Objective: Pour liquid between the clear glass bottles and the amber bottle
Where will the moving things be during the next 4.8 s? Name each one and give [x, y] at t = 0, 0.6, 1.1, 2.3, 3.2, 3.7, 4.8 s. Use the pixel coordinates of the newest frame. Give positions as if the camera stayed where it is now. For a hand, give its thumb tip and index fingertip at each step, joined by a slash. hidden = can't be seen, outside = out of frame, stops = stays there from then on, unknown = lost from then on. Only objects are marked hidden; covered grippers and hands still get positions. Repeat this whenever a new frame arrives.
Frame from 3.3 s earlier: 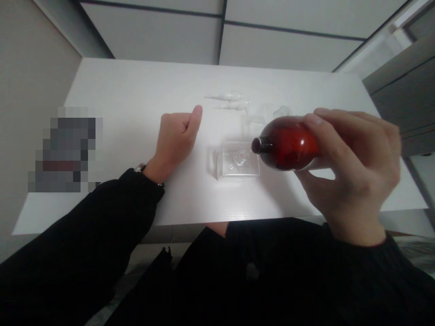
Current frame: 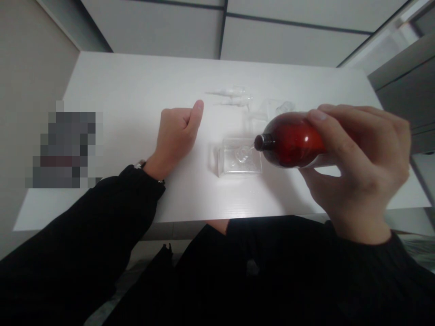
amber bottle: [311, 139] [311, 139] [311, 140] [312, 140] [312, 140] [314, 139] [394, 143]
clear square glass bottle: [271, 113] [271, 113] [271, 113] [271, 113] [271, 113] [271, 113] [279, 125]
left hand: [201, 100]/[186, 134] [201, 101]/[186, 134] [201, 100]/[186, 135] [200, 102]/[184, 135] [201, 101]/[186, 135] [199, 99]/[185, 133] [273, 136]/[291, 71]
right hand: [302, 146]/[307, 115] [301, 147]/[306, 116] [301, 148]/[306, 115] [306, 148]/[306, 116] [305, 148]/[307, 116] [293, 155]/[326, 101] [349, 158]/outside

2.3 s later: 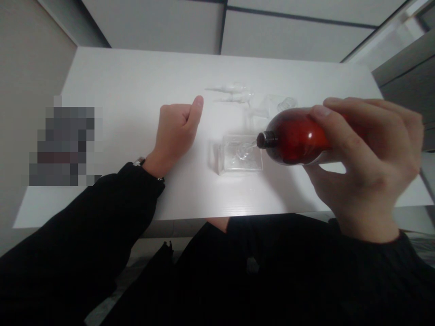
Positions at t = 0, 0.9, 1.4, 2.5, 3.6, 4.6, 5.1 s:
amber bottle: [316, 136] [316, 135] [319, 134] [401, 138] [372, 136] [335, 135] [340, 135]
clear square glass bottle: [273, 110] [273, 110] [273, 110] [282, 121] [264, 150] stops
left hand: [201, 97]/[184, 131] [201, 96]/[186, 132] [199, 94]/[184, 130] [275, 132]/[294, 64] [273, 116]/[268, 64] [197, 76]/[171, 113] [194, 81]/[174, 115]
right hand: [309, 144]/[311, 109] [308, 144]/[312, 110] [296, 151]/[332, 93] [353, 155]/outside [325, 154]/[422, 97] [312, 147]/[373, 101] [320, 145]/[375, 100]

